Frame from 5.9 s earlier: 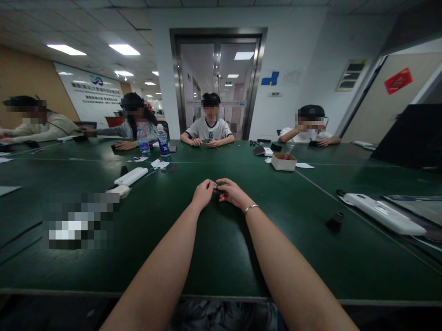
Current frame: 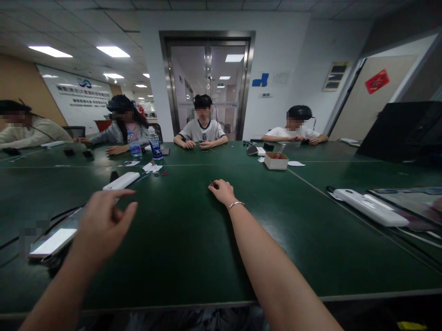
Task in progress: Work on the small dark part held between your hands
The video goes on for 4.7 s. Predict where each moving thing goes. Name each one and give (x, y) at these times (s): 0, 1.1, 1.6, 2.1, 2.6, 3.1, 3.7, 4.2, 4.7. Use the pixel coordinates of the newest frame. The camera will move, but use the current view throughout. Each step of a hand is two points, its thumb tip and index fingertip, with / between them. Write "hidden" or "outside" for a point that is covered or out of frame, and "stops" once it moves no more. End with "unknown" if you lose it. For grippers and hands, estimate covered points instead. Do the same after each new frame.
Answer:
right hand: (209, 186)/(212, 186) (208, 187)/(209, 184) (211, 183)/(212, 180) (213, 185)/(212, 179) (212, 186)/(211, 179) (211, 181)/(213, 182) (213, 177)/(215, 186) (212, 180)/(215, 186) (212, 181)/(214, 186)

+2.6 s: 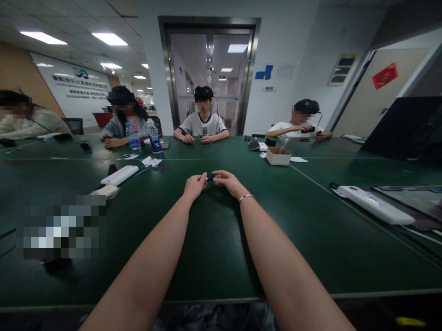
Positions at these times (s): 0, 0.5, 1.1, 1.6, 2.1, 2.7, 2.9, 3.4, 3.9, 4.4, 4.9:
right hand: (213, 181)/(212, 174) (213, 175)/(214, 176) (215, 172)/(217, 180) (214, 174)/(216, 181) (214, 175)/(215, 180) (213, 177)/(215, 179) (213, 178)/(214, 177) (214, 182)/(214, 175) (214, 175)/(215, 178) (216, 172)/(218, 179) (212, 179)/(216, 178)

